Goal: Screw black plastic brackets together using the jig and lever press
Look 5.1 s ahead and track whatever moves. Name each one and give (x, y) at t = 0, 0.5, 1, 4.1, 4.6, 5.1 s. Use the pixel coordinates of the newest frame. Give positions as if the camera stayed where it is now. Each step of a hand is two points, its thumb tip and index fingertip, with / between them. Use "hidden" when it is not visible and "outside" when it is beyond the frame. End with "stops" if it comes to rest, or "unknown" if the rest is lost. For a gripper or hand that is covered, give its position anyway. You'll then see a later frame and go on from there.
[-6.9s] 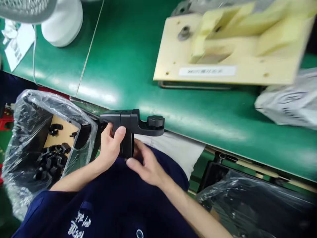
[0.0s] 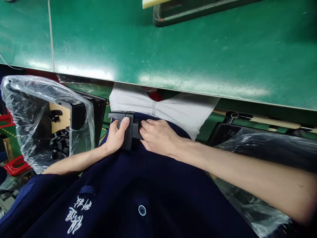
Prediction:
black plastic bracket housing: (125, 130) (127, 117) (129, 112) hidden hidden hidden
black clamp arm with knob: (139, 130) (146, 124) (151, 96) hidden hidden hidden
black plastic bracket housing: hidden hidden hidden (107, 51) (90, 118) (113, 145)
left hand: (128, 115)/(128, 125) (134, 113)/(130, 116) (117, 89)/(129, 99) (111, 103)/(113, 104) (97, 169)/(127, 169) (123, 191)/(143, 204)
right hand: (141, 134)/(143, 134) (144, 127)/(144, 121) (137, 115)/(138, 100) unknown

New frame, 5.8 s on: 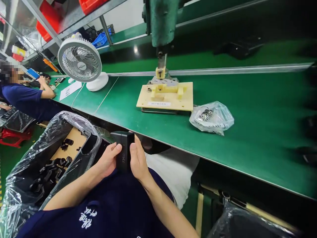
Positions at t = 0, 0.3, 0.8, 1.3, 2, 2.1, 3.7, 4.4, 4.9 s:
black plastic bracket housing: (123, 149) (122, 168) (136, 168) (139, 152) (122, 143) (119, 144) hidden hidden (116, 149)
black clamp arm with knob: hidden outside outside outside (146, 152) (143, 155) (128, 166) (127, 165) (121, 162)
left hand: (123, 143)/(127, 144) (117, 152)/(131, 154) (130, 163)/(142, 164) (138, 143)/(145, 149) (126, 140)/(127, 147) (123, 139)/(124, 147) unknown
right hand: (131, 144)/(128, 132) (159, 142)/(159, 125) outside (305, 176)/(313, 183) (150, 151)/(144, 155) (139, 150)/(138, 156) (127, 175)/(132, 174) (132, 171)/(133, 174) (127, 168)/(127, 170)

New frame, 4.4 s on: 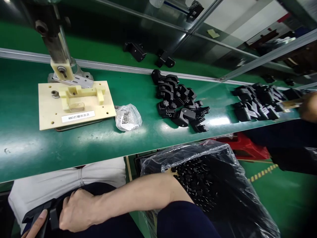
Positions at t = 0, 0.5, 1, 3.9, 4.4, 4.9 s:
black plastic bracket housing: hidden (16, 223) (48, 205) hidden hidden hidden
black clamp arm with knob: (57, 213) (42, 224) (52, 189) hidden hidden hidden
right hand: (68, 215)/(72, 214) (58, 227)/(60, 225) (43, 201)/(53, 194) unknown

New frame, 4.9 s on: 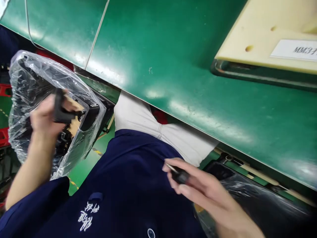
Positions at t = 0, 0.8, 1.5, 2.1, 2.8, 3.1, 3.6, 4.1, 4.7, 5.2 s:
curved ribbed black clamp arm: (61, 109) (143, 159) (157, 176) hidden hidden hidden hidden hidden hidden hidden
black knob screw: hidden (175, 179) (175, 176) outside hidden hidden hidden hidden hidden hidden
small metal fastener: hidden hidden hidden hidden hidden hidden hidden (307, 184) (248, 149) (257, 145)
left hand: (63, 101)/(69, 96) (150, 155)/(151, 160) (165, 167)/(164, 160) (162, 159)/(160, 151) (163, 92)/(176, 74) (163, 90)/(177, 74) (188, 89)/(202, 64) (304, 180)/outside (255, 145)/(244, 119) (271, 137)/(253, 112)

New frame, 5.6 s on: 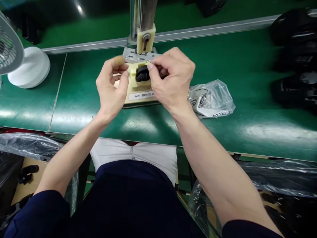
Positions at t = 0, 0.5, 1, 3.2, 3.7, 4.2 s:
small metal fastener: (148, 64) (142, 56) (144, 55) hidden hidden hidden
left hand: (136, 67)/(126, 61) (150, 57)/(138, 25) (157, 52)/(131, 7) (136, 66)/(127, 32) (122, 80)/(114, 51) (97, 118)/(95, 109)
right hand: (151, 64)/(147, 69) (145, 53)/(140, 63) (147, 50)/(147, 62) unknown

